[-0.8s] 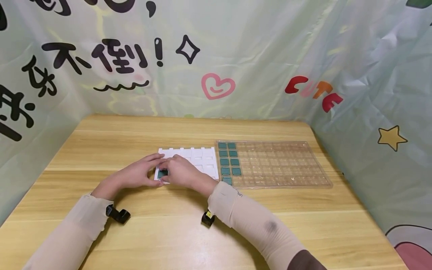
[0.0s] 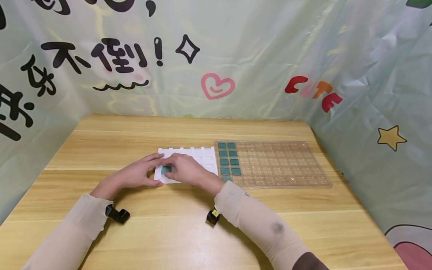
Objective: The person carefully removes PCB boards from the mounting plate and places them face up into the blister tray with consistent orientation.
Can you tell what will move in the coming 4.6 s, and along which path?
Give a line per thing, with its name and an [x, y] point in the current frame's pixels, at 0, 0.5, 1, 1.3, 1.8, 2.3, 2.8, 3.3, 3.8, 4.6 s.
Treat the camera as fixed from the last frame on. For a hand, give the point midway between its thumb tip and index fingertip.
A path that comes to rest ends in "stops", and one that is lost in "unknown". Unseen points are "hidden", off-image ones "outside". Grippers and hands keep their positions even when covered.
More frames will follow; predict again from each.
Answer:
small teal square PCB board: [166, 170] [174, 167] [182, 166] [188, 167] [196, 167] [206, 168] [214, 169] [225, 171] [235, 175] [238, 179]
right hand: [166, 170] [174, 168] [182, 168] [188, 169] [197, 168] [206, 170] [216, 172] [225, 173] [235, 175] [239, 180]

